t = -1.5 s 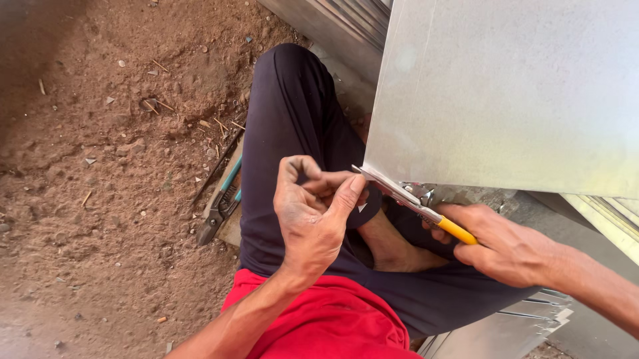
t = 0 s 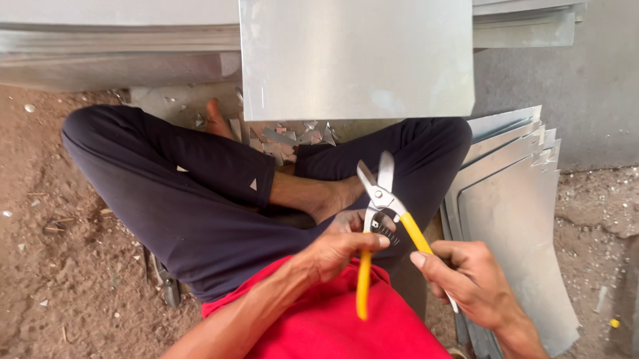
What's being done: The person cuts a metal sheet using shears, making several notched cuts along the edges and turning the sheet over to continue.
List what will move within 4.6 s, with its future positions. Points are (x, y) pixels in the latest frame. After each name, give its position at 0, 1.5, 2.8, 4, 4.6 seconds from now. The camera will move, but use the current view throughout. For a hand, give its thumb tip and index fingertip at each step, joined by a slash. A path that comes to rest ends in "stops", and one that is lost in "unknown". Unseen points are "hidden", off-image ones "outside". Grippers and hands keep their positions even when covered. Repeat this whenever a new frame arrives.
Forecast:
yellow-handled tin snips: (383, 211) (426, 214) (407, 199) (404, 194) (368, 229)
galvanized metal sheet: (356, 58) (401, 56) (410, 82) (295, 85) (339, 80)
left hand: (387, 241)/(389, 229) (310, 137)/(316, 136) (314, 84)/(323, 110) (399, 138)/(399, 133) (297, 174)/(283, 132)
right hand: (421, 259)/(431, 283) (409, 257)/(397, 242) (437, 238)/(417, 224) (386, 235)/(382, 235) (388, 286)/(364, 247)

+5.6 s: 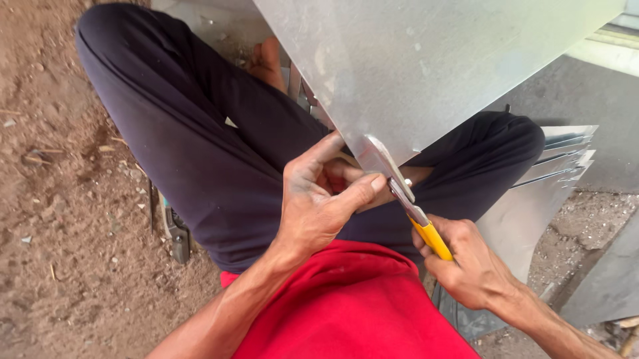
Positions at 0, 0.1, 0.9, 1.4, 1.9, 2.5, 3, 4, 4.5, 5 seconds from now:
yellow-handled tin snips: (411, 206) (412, 207) (451, 198) (455, 195) (448, 208) (432, 226) (438, 229) (376, 186) (366, 164) (376, 167)
galvanized metal sheet: (424, 58) (425, 54) (417, 2) (409, 28) (403, 23) (378, 22) (381, 18) (421, 10) (358, 5) (393, 21)
left hand: (380, 181)/(370, 132) (381, 179)/(375, 133) (478, 143)/(467, 132) (490, 145)/(485, 135) (470, 149)/(462, 137) (488, 162)/(477, 150) (488, 184)/(474, 159) (317, 122)/(325, 119) (301, 106)/(309, 98) (269, 29)/(273, 96)
right hand: (429, 257)/(424, 248) (428, 252)/(429, 251) (423, 256)/(409, 218) (427, 248)/(425, 197) (449, 247)/(453, 234) (406, 265)/(405, 257) (411, 267)/(406, 255) (380, 249)/(362, 222) (376, 221)/(367, 206) (389, 215)/(387, 212)

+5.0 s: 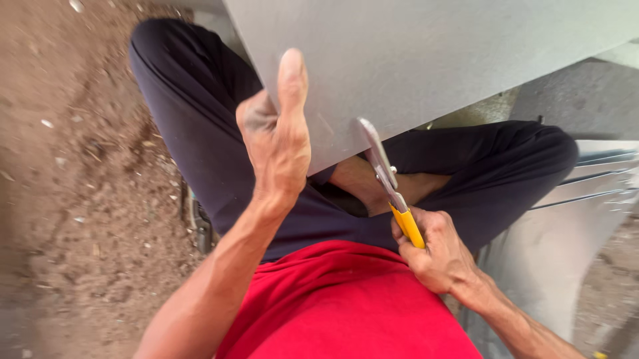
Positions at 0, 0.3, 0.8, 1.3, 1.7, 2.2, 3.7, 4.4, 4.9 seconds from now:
yellow-handled tin snips: (393, 191) (441, 202) (447, 215) (442, 212) (440, 211) (444, 198) (426, 213) (343, 168) (352, 168)
galvanized metal sheet: (409, 60) (336, 60) (387, 74) (372, 75) (361, 75) (351, 75) (346, 40) (286, 25) (301, 27)
left hand: (293, 67)/(295, 126) (369, 128)/(368, 146) (463, 154)/(461, 154) (448, 163)/(447, 159) (445, 169)/(442, 165) (439, 170)/(436, 173) (323, 172)/(308, 134) (247, 150)/(225, 102) (255, 151)/(238, 105)
right hand: (406, 240)/(404, 237) (446, 260)/(425, 231) (424, 274)/(416, 223) (417, 258)/(410, 244) (415, 250)/(408, 241) (413, 238)/(406, 233) (431, 270)/(413, 238) (371, 239)/(342, 188) (372, 215)/(369, 210)

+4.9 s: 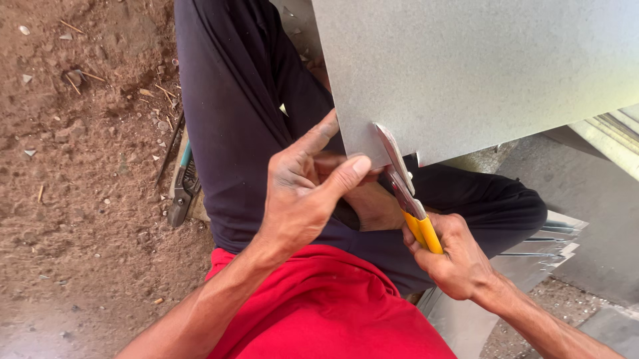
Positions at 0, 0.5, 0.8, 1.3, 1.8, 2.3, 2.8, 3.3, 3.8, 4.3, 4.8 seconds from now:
yellow-handled tin snips: (407, 195) (434, 227) (435, 219) (435, 219) (429, 244) (451, 255) (461, 256) (469, 261) (466, 261) (458, 258) (453, 270)
galvanized metal sheet: (464, 65) (495, 81) (492, 105) (500, 110) (488, 93) (487, 79) (491, 100) (483, 120) (477, 123) (461, 120) (554, 159)
left hand: (361, 162)/(346, 106) (413, 173)/(402, 119) (440, 180)/(429, 127) (442, 182)/(433, 132) (433, 183)/(439, 145) (416, 157)/(432, 146) (484, 202)/(479, 203) (506, 222)/(500, 227) (496, 223)/(486, 218) (495, 220)/(489, 211) (411, 145)/(410, 132)
right hand: (417, 247)/(414, 241) (433, 288)/(412, 230) (426, 293)/(408, 224) (421, 270)/(419, 263) (427, 297)/(417, 265) (427, 306)/(417, 284) (432, 306)/(418, 265) (446, 310)/(438, 264) (435, 296)/(427, 288) (430, 300)/(426, 272) (426, 315)/(418, 281)

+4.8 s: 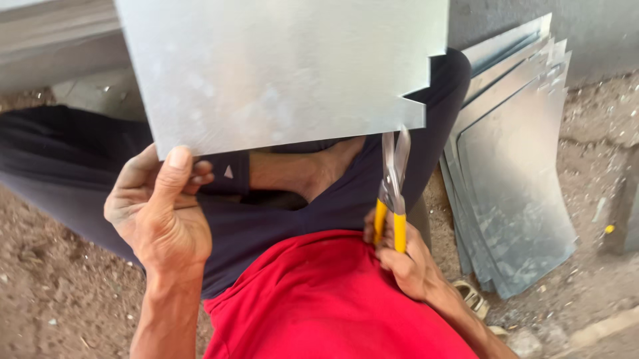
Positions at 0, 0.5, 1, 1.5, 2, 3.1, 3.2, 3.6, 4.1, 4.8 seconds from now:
yellow-handled tin snips: (392, 195) (308, 200) (317, 200) (346, 208) (341, 204) (395, 214) (407, 224) (372, 199) (269, 203) (224, 165)
galvanized metal sheet: (290, 70) (345, 63) (341, 58) (342, 37) outside (495, 162) stops
galvanized metal sheet: outside outside outside outside outside outside outside outside outside (65, 23)
left hand: (185, 154)/(181, 143) (238, 173)/(216, 165) (239, 172)/(205, 174) (231, 181)/(223, 159) (354, 153)/(352, 140) (499, 260)/(495, 248) (467, 197)/(483, 184) outside (52, 234)/(52, 216) (46, 244)/(40, 256)
right hand: (385, 256)/(369, 226) (337, 262)/(320, 227) (350, 262)/(331, 229) (371, 242)/(369, 239) (358, 244)/(360, 240) (381, 259)/(372, 255) (387, 266)/(377, 255) (383, 253)/(370, 239) (315, 250)/(278, 212) (260, 179)/(264, 175)

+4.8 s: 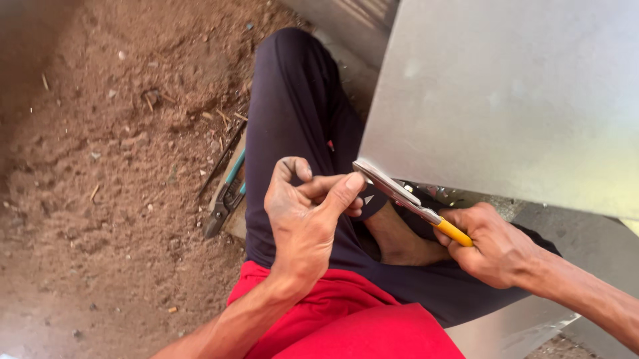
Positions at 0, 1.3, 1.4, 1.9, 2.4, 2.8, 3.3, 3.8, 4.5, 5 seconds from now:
yellow-handled tin snips: (419, 207) (464, 286) (467, 283) (465, 278) (489, 318) (496, 290) (493, 287) (455, 321) (456, 270) (456, 271)
galvanized metal sheet: (509, 100) (590, 228) (592, 230) (583, 237) (498, 152) (494, 168) (492, 165) (529, 185) (524, 170) (520, 164)
left hand: (355, 179)/(321, 174) (497, 238)/(497, 239) (497, 238)/(499, 237) (523, 178)/(490, 191) (528, 249)/(516, 243) (533, 258)/(520, 249) (538, 257)/(524, 247) (489, 191)/(476, 187) (458, 220)/(451, 218) (457, 231)/(449, 230)
right hand: (451, 243)/(446, 239) (449, 330)/(434, 299) (449, 329)/(436, 298) (445, 321)/(439, 307) (455, 343)/(452, 306) (471, 323)/(465, 298) (466, 316)/(459, 306) (446, 348)/(435, 324) (464, 327)/(443, 288) (468, 322)/(453, 301)

